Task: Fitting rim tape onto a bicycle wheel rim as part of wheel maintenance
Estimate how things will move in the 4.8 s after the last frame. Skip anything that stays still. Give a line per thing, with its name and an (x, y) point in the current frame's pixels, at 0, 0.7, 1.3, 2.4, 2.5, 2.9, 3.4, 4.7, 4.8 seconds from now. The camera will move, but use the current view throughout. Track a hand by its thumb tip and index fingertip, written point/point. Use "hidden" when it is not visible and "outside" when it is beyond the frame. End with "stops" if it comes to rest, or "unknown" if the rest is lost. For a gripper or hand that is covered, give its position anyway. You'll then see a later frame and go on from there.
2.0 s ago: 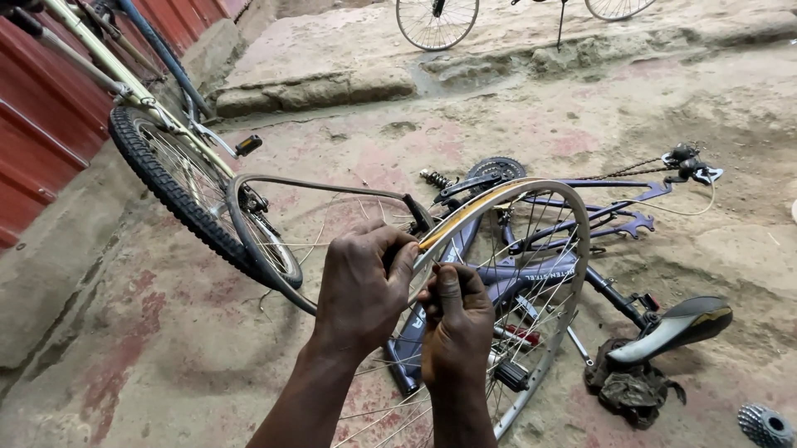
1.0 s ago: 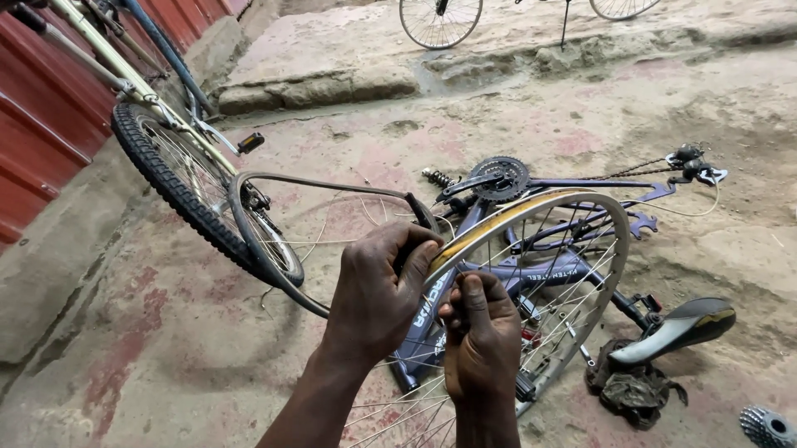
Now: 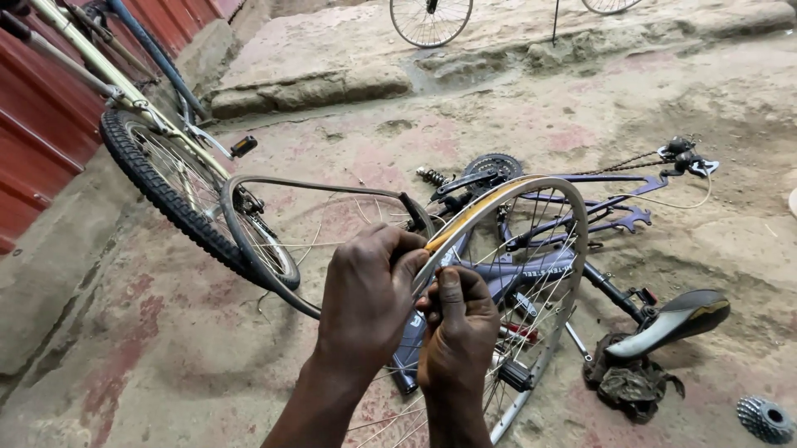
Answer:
silver bicycle wheel with yellow rim tape: (466, 342) (463, 338) (477, 345) (480, 348) (482, 347) (471, 346) (460, 346) (476, 346) (477, 346)
left hand: (419, 259)/(421, 250) (421, 249)/(417, 244) (415, 253)/(424, 247) (433, 264)/(439, 255) (427, 266)/(438, 256) (403, 258)/(402, 269) (383, 280)/(380, 271) (386, 237)/(389, 246) (373, 229)/(379, 246)
right hand: (448, 276)/(445, 272) (438, 277)/(437, 275) (437, 285)/(440, 271) (462, 274)/(444, 274) (459, 274)/(441, 275) (429, 282)/(414, 285) (407, 287)/(391, 291) (440, 271)/(410, 282) (444, 273)/(417, 279)

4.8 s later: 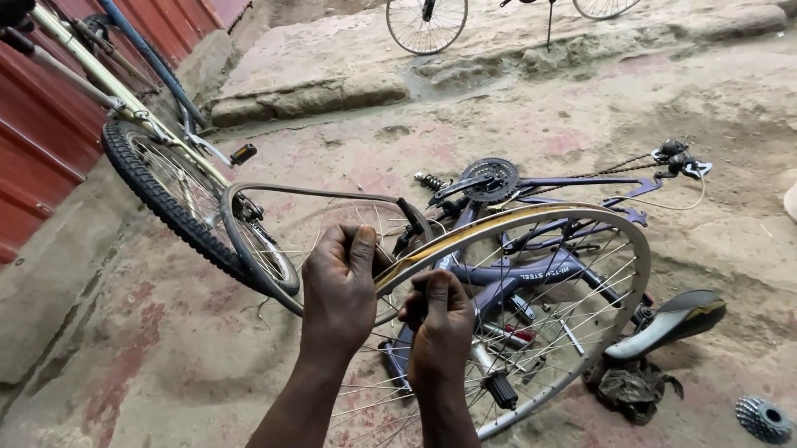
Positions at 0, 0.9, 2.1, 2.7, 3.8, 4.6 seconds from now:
silver bicycle wheel with yellow rim tape: (473, 346) (446, 352) (475, 358) (470, 350) (472, 349) (484, 360)
small round metal spoke wrench: hidden (488, 313) (439, 287) (463, 291) (430, 274) (440, 289)
left hand: (371, 233)/(377, 249) (350, 227)/(317, 220) (431, 265)/(438, 264) (425, 262)/(432, 260) (417, 257)/(424, 254) (441, 264)/(444, 271)
right hand: (441, 275)/(415, 281) (465, 296)/(473, 285) (422, 315)/(455, 273) (439, 314)/(470, 271) (425, 282)/(427, 265) (444, 291)/(437, 282)

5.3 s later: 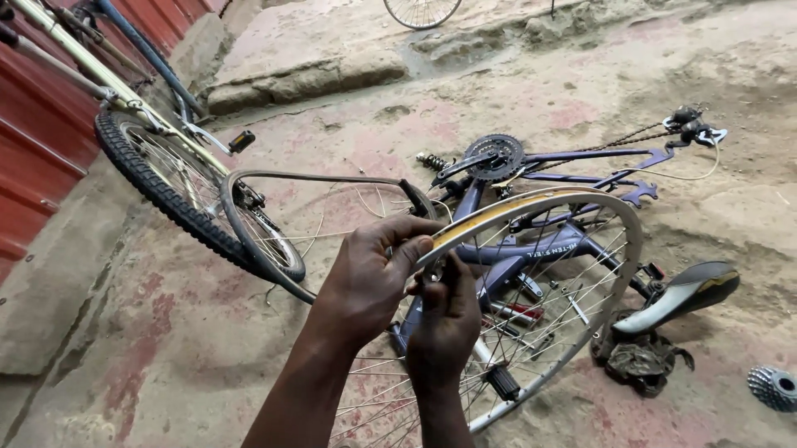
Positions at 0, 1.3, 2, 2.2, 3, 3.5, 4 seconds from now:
silver bicycle wheel with yellow rim tape: (478, 336) (462, 339) (467, 343) (461, 347) (430, 396) (440, 384) (461, 361)
left hand: (427, 244)/(443, 231) (423, 248)/(445, 232) (426, 243)/(417, 266) (414, 240)/(416, 245) (423, 305)/(422, 286) (427, 324)/(429, 268) (436, 316)/(414, 286)
right hand: (435, 282)/(438, 249) (438, 250)/(430, 293) (434, 280)/(426, 271) (445, 269)/(414, 276) (457, 289)/(430, 323) (432, 273)/(419, 331) (418, 274)/(401, 312)

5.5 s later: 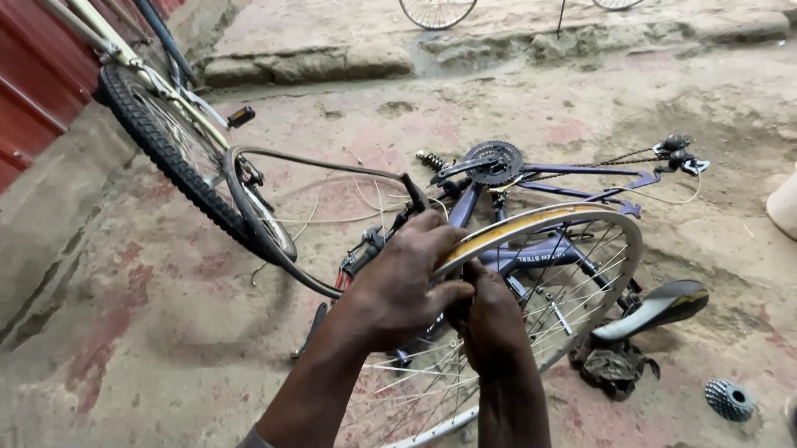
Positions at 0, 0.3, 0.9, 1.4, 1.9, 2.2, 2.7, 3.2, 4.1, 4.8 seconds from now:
left hand: (462, 292)/(467, 243) (474, 290)/(467, 244) (489, 265)/(442, 260) (457, 290)/(466, 250) (459, 273)/(445, 268) (457, 257)/(429, 246) (456, 283)/(453, 259) (447, 263)/(437, 231) (446, 263)/(438, 232) (458, 283)/(449, 269)
right hand: (466, 263)/(438, 269) (441, 270)/(432, 282) (444, 271)/(439, 271) (463, 268)/(456, 303) (458, 273)/(439, 288) (420, 279)/(443, 265) (456, 256)/(436, 291) (429, 286)/(449, 262) (451, 288)/(451, 266) (437, 275)/(431, 287)

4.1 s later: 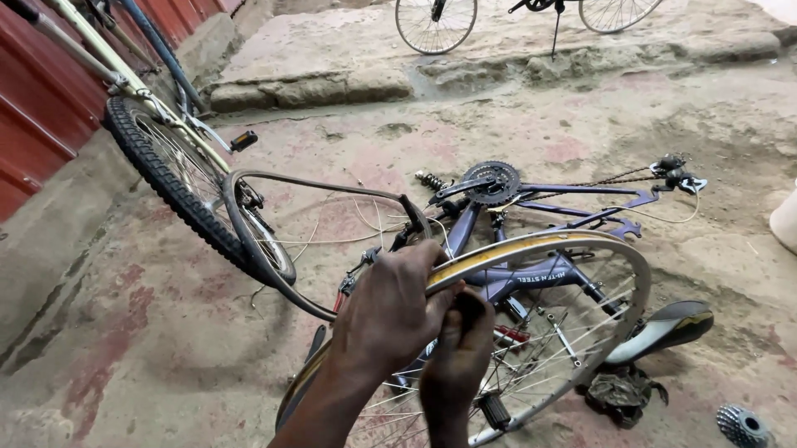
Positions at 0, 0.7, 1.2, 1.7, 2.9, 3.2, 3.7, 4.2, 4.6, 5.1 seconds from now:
silver bicycle wheel with yellow rim tape: (468, 361) (473, 370) (476, 361) (475, 368) (477, 368) (475, 372) (475, 362) (482, 369) (470, 384) (459, 386)
left hand: (446, 289)/(437, 258) (458, 310)/(449, 295) (472, 294)/(443, 292) (460, 309)/(447, 297) (459, 302)/(437, 271) (493, 312)/(452, 290) (452, 294)/(444, 258) (451, 263)/(443, 292) (444, 280)/(454, 273) (440, 274)/(439, 284)
right hand: (452, 314)/(452, 291) (438, 300)/(432, 312) (433, 302)/(443, 298) (446, 294)/(440, 320) (428, 320)/(449, 297) (463, 309)/(434, 323) (452, 311)/(452, 286) (463, 285)/(436, 299) (464, 302)/(442, 288) (412, 323)/(464, 284)

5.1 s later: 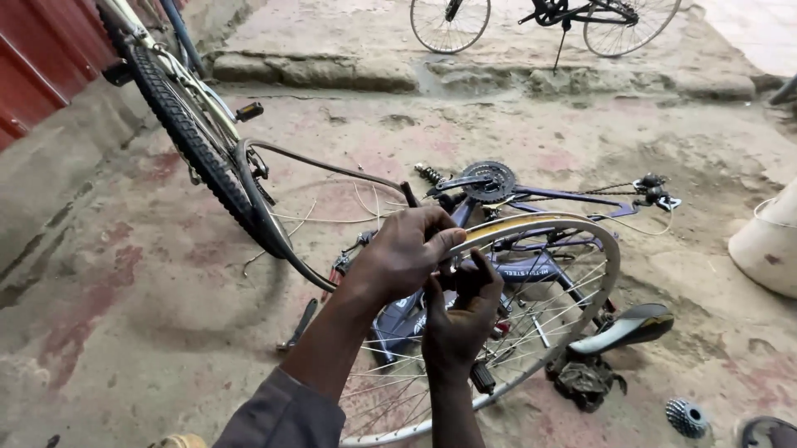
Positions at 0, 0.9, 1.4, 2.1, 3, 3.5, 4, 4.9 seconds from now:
silver bicycle wheel with yellow rim tape: (463, 330) (481, 324) (482, 323) (481, 321) (481, 320) (474, 320) (481, 322) (473, 325)
small round metal spoke wrench: (451, 265) (458, 261) (452, 260) (456, 261) (460, 258) (471, 256) (456, 265) (445, 256)
left hand: (455, 237)/(452, 247) (465, 235)/(458, 247) (460, 235)/(458, 243) (463, 235)/(460, 241) (460, 235)/(459, 239) (450, 230)/(450, 236) (449, 227)/(464, 222) (448, 225)/(456, 223)
right hand: (425, 279)/(472, 250) (460, 266)/(474, 249) (430, 266)/(468, 243) (456, 266)/(467, 251) (462, 258)/(464, 248) (473, 260)/(482, 251) (460, 257)/(467, 246) (431, 268)/(447, 244)

